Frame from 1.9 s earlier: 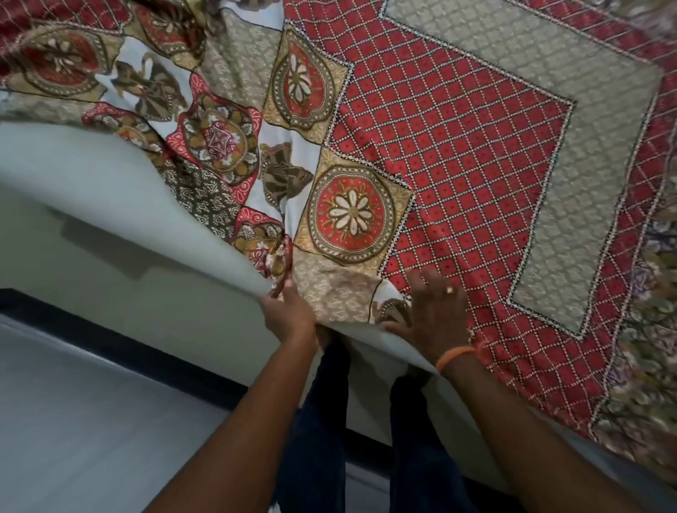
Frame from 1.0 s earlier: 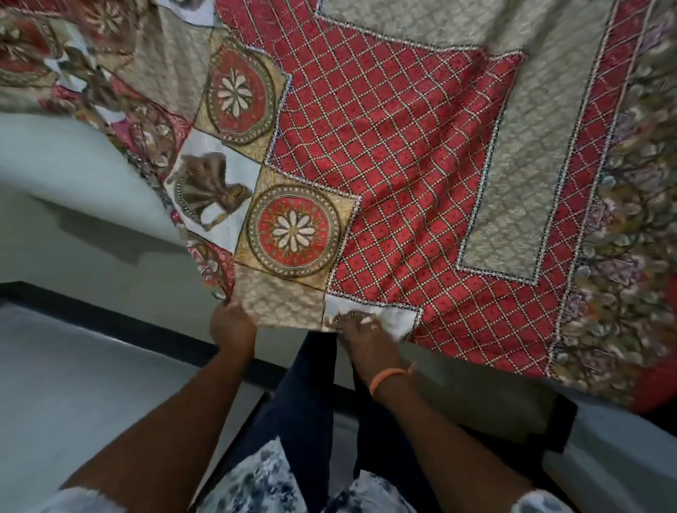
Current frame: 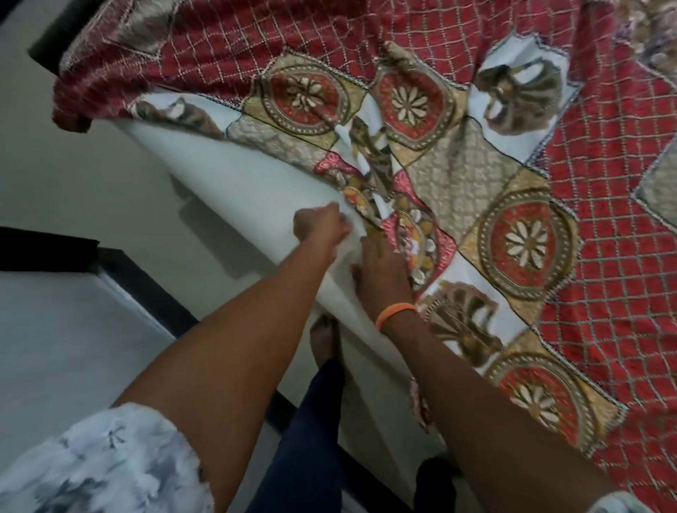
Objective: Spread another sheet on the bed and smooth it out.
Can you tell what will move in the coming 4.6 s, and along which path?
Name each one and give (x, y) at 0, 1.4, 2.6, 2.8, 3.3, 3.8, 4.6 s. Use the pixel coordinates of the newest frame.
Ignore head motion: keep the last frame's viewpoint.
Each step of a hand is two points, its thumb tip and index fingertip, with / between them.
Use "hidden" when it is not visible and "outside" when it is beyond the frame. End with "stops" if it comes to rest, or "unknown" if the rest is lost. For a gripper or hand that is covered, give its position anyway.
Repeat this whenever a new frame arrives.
red patterned bedsheet: (465, 180) (388, 159) outside (483, 205) stops
left hand: (334, 208)/(334, 213) (218, 250)/(219, 247) (0, 81)/(16, 98) (18, 113)/(30, 121) (39, 56)/(49, 61) (312, 127)/(311, 141) outside
right hand: (361, 266)/(365, 242) (305, 247)/(304, 246) (23, 97)/(49, 104) (34, 94)/(57, 104) (104, 38)/(108, 54) (457, 229)/(433, 241) outside

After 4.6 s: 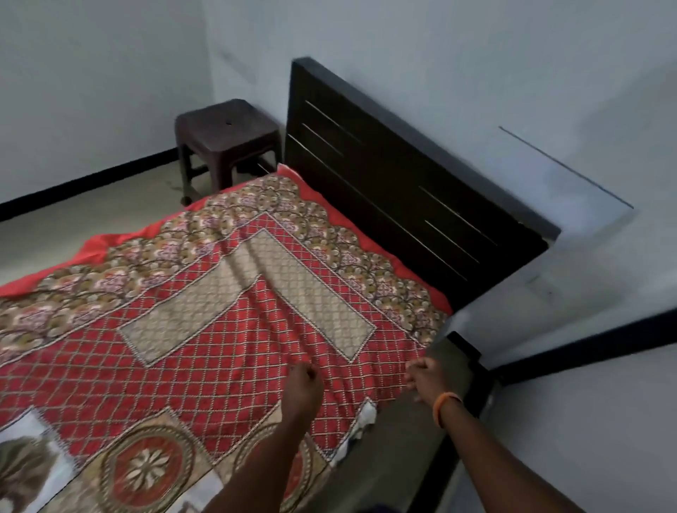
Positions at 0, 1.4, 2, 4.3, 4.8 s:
red patterned bedsheet: (201, 360) (346, 288) (332, 294) hidden (352, 293)
left hand: (315, 375)/(319, 381) (450, 313)/(442, 300) (439, 329)/(433, 317) unknown
right hand: (408, 371)/(408, 372) (446, 310)/(446, 308) (443, 319)/(442, 328) unknown

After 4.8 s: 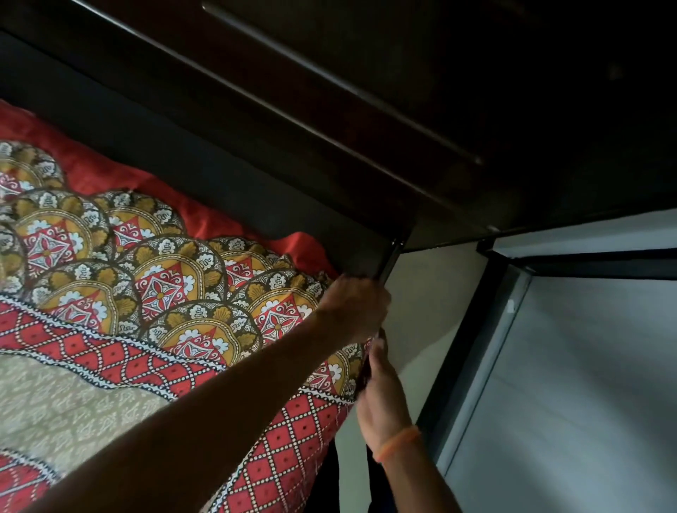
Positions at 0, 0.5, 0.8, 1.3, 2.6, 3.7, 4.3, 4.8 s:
red patterned bedsheet: (137, 338) (110, 354) (12, 414) (4, 490) stops
left hand: (389, 302)/(380, 299) (366, 314)/(358, 295) (343, 323)/(343, 293) outside unknown
right hand: (366, 336)/(350, 332) (359, 317)/(370, 312) (381, 321)/(399, 316) (91, 480)/(90, 508) unknown

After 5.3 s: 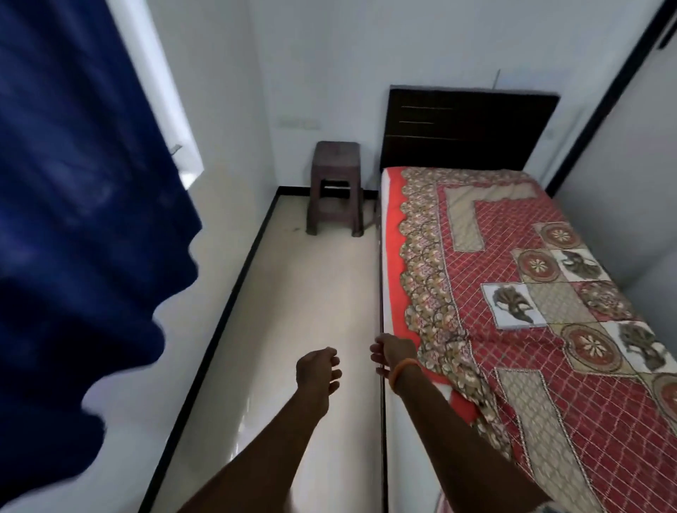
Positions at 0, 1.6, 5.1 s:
red patterned bedsheet: (545, 307) (545, 307) (440, 178)
left hand: (335, 345)/(337, 347) (384, 148)/(383, 144) (397, 174)/(398, 177)
right hand: (375, 334)/(371, 336) (393, 160)/(399, 166) (399, 170)/(401, 173)

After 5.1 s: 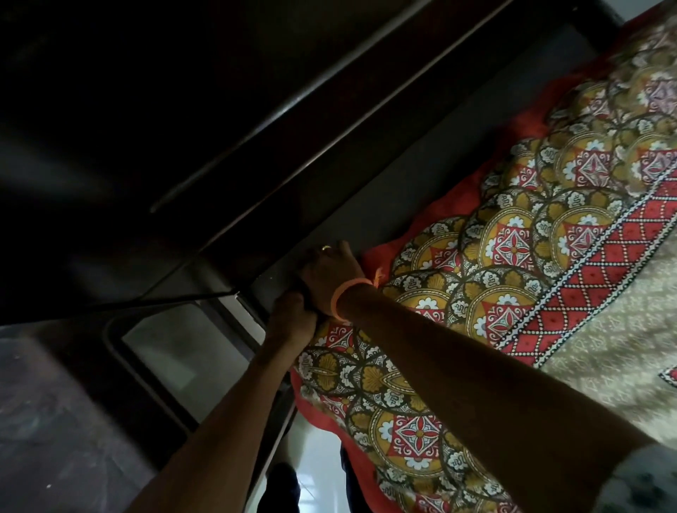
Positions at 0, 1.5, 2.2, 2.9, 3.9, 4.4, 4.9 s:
red patterned bedsheet: (550, 307) (553, 285) (610, 342) (610, 342) outside outside outside
left hand: (312, 298)/(313, 290) (370, 260)/(375, 276) (478, 445)/(455, 393) unknown
right hand: (310, 286)/(310, 269) (372, 239)/(377, 233) (563, 477)/(560, 420) unknown

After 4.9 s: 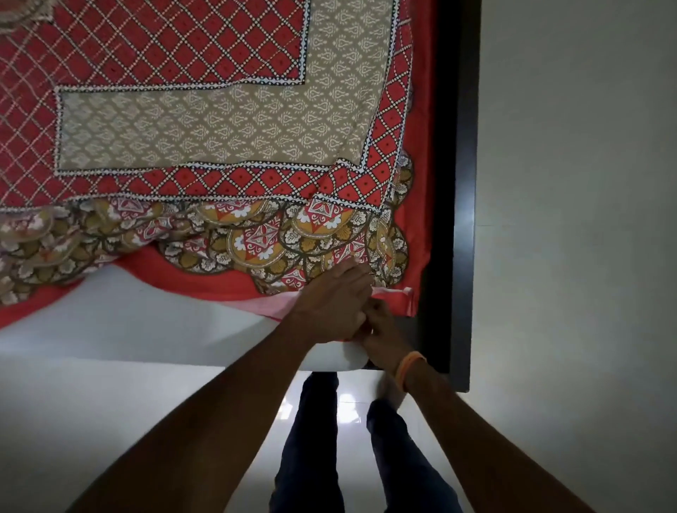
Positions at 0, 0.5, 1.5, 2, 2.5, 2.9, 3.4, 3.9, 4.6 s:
red patterned bedsheet: (212, 127) (200, 151) (230, 198) (243, 218) (300, 232) (300, 236) (315, 267) (217, 230) (249, 245)
left hand: (358, 312)/(355, 294) (365, 338)/(331, 279) unknown
right hand: (346, 335)/(345, 310) (362, 359)/(373, 289) unknown

